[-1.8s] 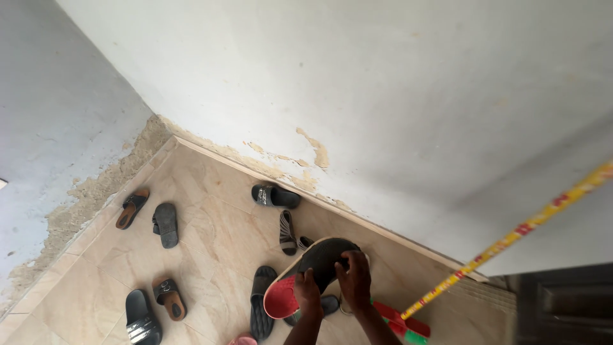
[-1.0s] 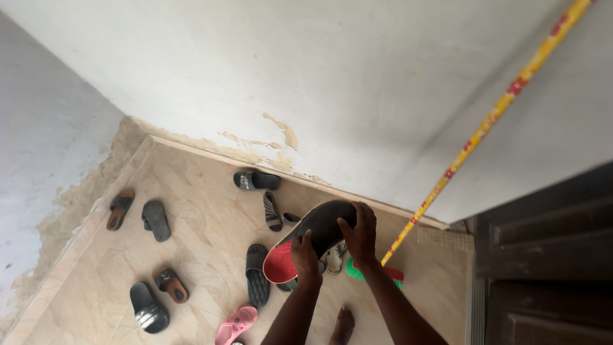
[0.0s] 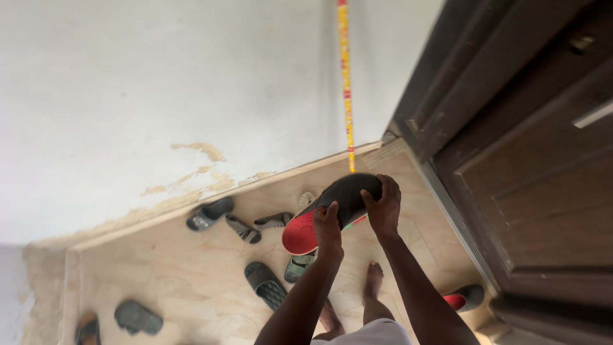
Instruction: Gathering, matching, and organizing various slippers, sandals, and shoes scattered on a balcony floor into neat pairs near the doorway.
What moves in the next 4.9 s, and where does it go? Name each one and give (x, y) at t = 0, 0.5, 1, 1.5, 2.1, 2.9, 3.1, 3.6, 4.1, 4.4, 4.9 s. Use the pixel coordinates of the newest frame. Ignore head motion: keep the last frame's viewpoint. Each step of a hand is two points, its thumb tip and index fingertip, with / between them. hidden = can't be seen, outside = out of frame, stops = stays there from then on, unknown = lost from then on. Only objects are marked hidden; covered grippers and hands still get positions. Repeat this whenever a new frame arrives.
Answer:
dark clog with red insole: (328, 211) (390, 241) (483, 299) (529, 338) (510, 321) (521, 324) (520, 324) (527, 322) (524, 321) (519, 320) (514, 322)
left hand: (333, 202)/(333, 214) (393, 234)/(393, 237) (485, 288)/(483, 287) (526, 323)/(516, 335) (499, 311)/(497, 320) (505, 312)/(509, 320) (505, 310)/(505, 320) (511, 308)/(519, 319) (512, 306)/(526, 315) (503, 305)/(518, 316) (505, 308)/(520, 318)
right hand: (364, 192)/(379, 175) (425, 235)/(460, 222) (527, 299)/(589, 296) (577, 341)/outside (551, 328)/outside (551, 331)/(600, 337) (552, 334)/(594, 337) (553, 331)/(595, 335) (540, 325)/(574, 329) (531, 327)/(560, 327) (521, 327)/(545, 325)

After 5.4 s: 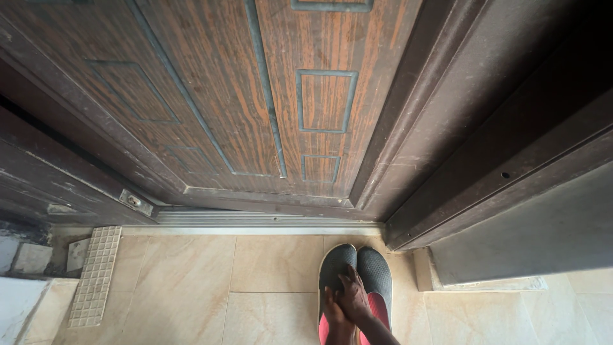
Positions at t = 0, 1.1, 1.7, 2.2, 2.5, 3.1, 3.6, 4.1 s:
dark clog with red insole: (335, 290) (331, 306) (347, 301) (347, 308) (348, 312) (355, 301) (346, 318) outside
dark clog with red insole: (376, 292) (369, 307) (382, 299) (379, 305) (383, 311) (393, 301) (386, 318) outside
left hand: (325, 287)/(341, 276) (345, 308)/(338, 305) (356, 305)/(363, 306) unknown
right hand: (338, 292)/(340, 273) (358, 307)/(359, 298) (363, 297)/(363, 293) (358, 301)/(357, 300) (362, 305)/(364, 299) (370, 303)/(370, 295) (361, 308)/(362, 312) (346, 343)/(341, 344)

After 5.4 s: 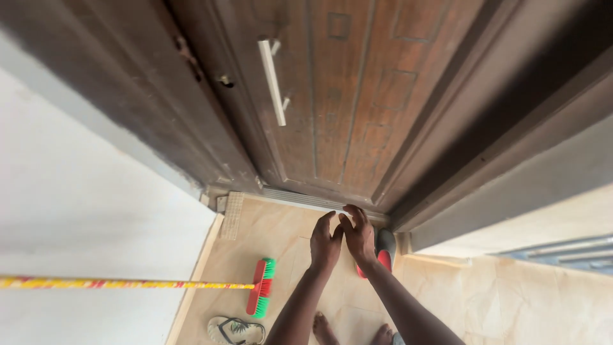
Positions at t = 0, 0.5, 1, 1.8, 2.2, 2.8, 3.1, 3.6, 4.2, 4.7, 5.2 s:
left hand: (341, 226)/(333, 213) (308, 214)/(297, 201) (226, 241)/(212, 231) (160, 319)/(137, 320) outside outside outside outside outside outside outside
right hand: (343, 216)/(346, 208) (311, 203)/(313, 195) (224, 229)/(223, 222) (146, 312)/(141, 306) outside outside outside outside outside outside outside

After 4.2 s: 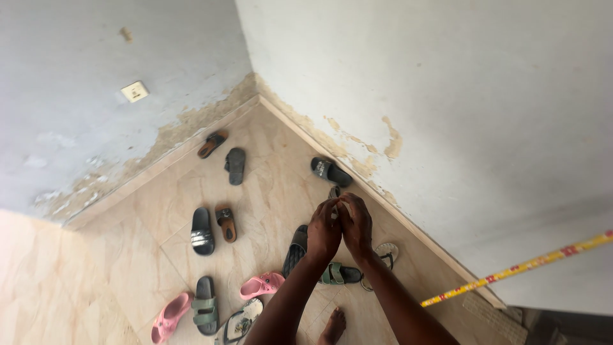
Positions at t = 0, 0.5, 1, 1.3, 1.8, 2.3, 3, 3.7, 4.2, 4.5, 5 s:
left hand: (336, 216)/(337, 199) (323, 217)/(316, 200) (331, 211)/(328, 191) (342, 199)/(340, 181) (346, 184)/(344, 167) (335, 183)/(338, 170) (347, 199)/(346, 189) (339, 201)/(340, 191) (337, 201)/(337, 193) (337, 203)/(336, 196) (335, 208)/(334, 200)
right hand: (341, 204)/(341, 198) (323, 204)/(324, 197) (333, 196)/(334, 190) (346, 188)/(346, 181) (348, 172)/(349, 169) (343, 175)/(346, 174) (350, 194)/(352, 194) (344, 195)/(345, 194) (343, 197)/(342, 197) (343, 201)/(343, 201) (340, 211)/(343, 208)

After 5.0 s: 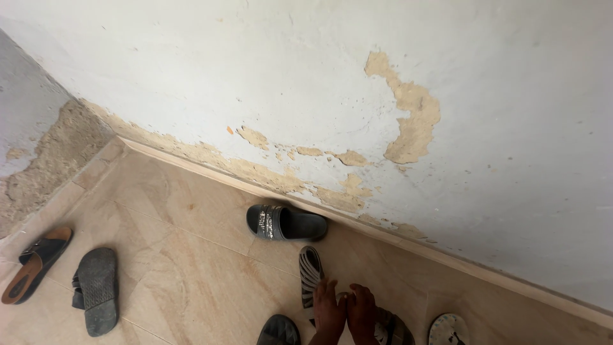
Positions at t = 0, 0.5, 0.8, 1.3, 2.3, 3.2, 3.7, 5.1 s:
grey strappy sandal: (310, 282) (311, 292) (312, 298) (316, 313) (464, 259) hidden hidden hidden
grey strappy sandal: (388, 324) (386, 332) (384, 332) (362, 331) (461, 236) outside outside outside
left hand: (343, 296)/(334, 281) (340, 304)/(330, 287) (341, 304)/(330, 293) (337, 324)/(337, 321) (417, 310)/(398, 281) outside/(595, 270) outside outside
right hand: (350, 294)/(353, 285) (345, 318)/(348, 298) (348, 312)/(350, 299) (342, 305)/(342, 295) (364, 271)/(378, 248) (520, 294)/(515, 261) (549, 278)/(522, 260) outside

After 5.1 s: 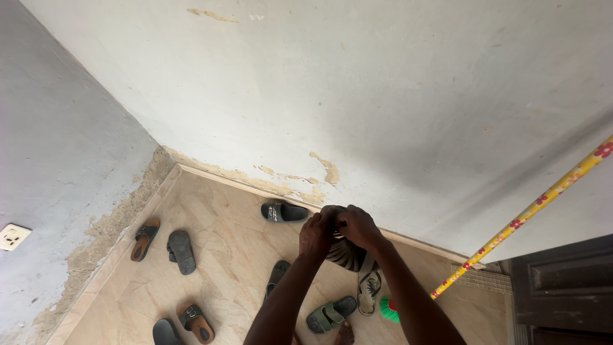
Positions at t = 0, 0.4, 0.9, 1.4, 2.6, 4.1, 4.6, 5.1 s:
grey strappy sandal: (343, 251) (350, 253) (349, 253) (345, 225) (359, 218) (424, 249) (468, 288) outside
grey strappy sandal: (341, 220) (346, 226) (360, 221) (352, 252) (376, 248) (439, 284) (483, 327) outside
left hand: (333, 224)/(333, 208) (345, 229)/(343, 210) (347, 229)/(340, 220) (346, 227)/(334, 226) (347, 238)/(337, 234) (400, 283)/(393, 279) (441, 326)/(425, 328) outside
right hand: (342, 231)/(340, 227) (346, 235)/(347, 231) (345, 236)/(344, 227) (351, 230)/(355, 215) (351, 248)/(352, 248) (429, 311)/(435, 306) outside outside

